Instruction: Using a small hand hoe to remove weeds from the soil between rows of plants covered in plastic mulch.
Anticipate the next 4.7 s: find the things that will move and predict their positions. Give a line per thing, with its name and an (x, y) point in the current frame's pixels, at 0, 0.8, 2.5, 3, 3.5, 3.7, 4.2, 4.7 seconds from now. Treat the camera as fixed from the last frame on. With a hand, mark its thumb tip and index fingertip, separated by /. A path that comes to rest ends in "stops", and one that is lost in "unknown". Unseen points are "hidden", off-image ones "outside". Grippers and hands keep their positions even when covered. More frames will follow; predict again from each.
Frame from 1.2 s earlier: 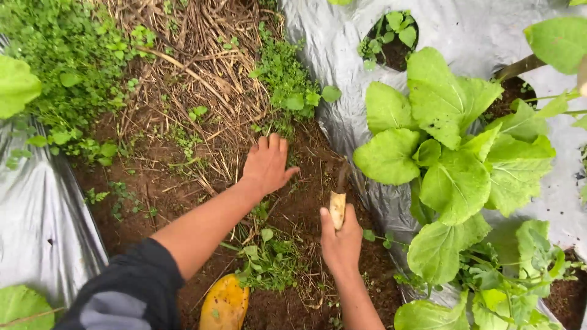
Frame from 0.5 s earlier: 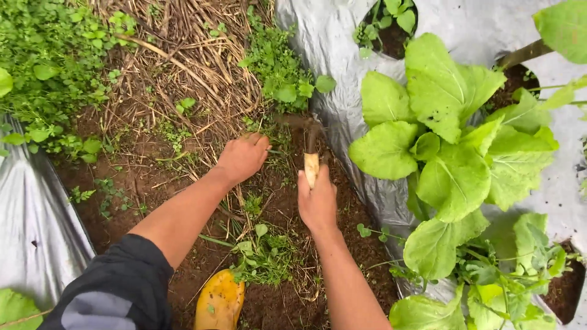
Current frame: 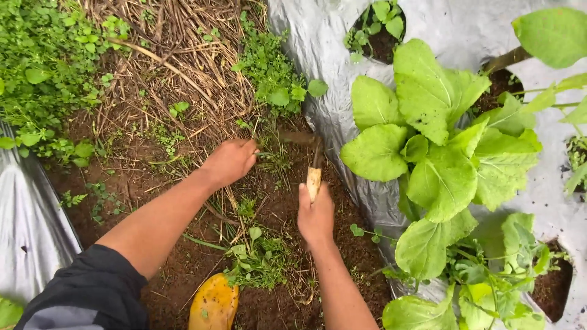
small hand hoe with wooden handle: (315, 171) (311, 167) (353, 323) (274, 213) (301, 217) (305, 274) (342, 241) (353, 269)
pile of loose green weeds: (260, 260) (260, 260) (303, 327) outside stops
left hand: (255, 153)/(251, 162) (253, 181)/(254, 179) (245, 264)/(245, 262) (238, 244)/(240, 248) (229, 222)/(220, 229) (220, 206)/(199, 197) (272, 277)/(287, 267) (276, 214)/(279, 209)
right hand: (303, 187)/(302, 192) (302, 180)/(298, 194) (340, 296)/(353, 311) (272, 235)/(274, 243) (295, 238)/(293, 249) (305, 294)/(311, 297) (333, 261)/(342, 261) (340, 277)/(345, 285)

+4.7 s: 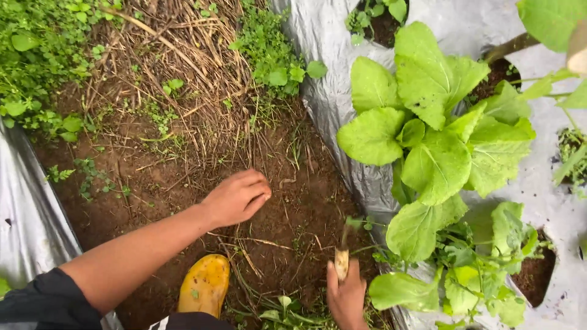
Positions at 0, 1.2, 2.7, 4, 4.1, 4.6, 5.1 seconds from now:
small hand hoe with wooden handle: (342, 253) (327, 230) (312, 162) (293, 134) (290, 106) (325, 281) (319, 257)
leafy green weed clump: (280, 72) (269, 71) (260, 218) (268, 231) (271, 287) stops
left hand: (268, 195)/(271, 192) (263, 79)/(266, 62) (257, 208)/(255, 197) (264, 226)/(260, 220) (260, 211)/(256, 200) (256, 291)/(266, 255) (263, 207)/(268, 221)
right hand: (329, 260)/(334, 268) (313, 242)/(321, 248) (302, 187)/(309, 187) (291, 154)/(289, 162) (289, 130)/(289, 145) (327, 302)/(340, 299) (318, 280)/(326, 279)

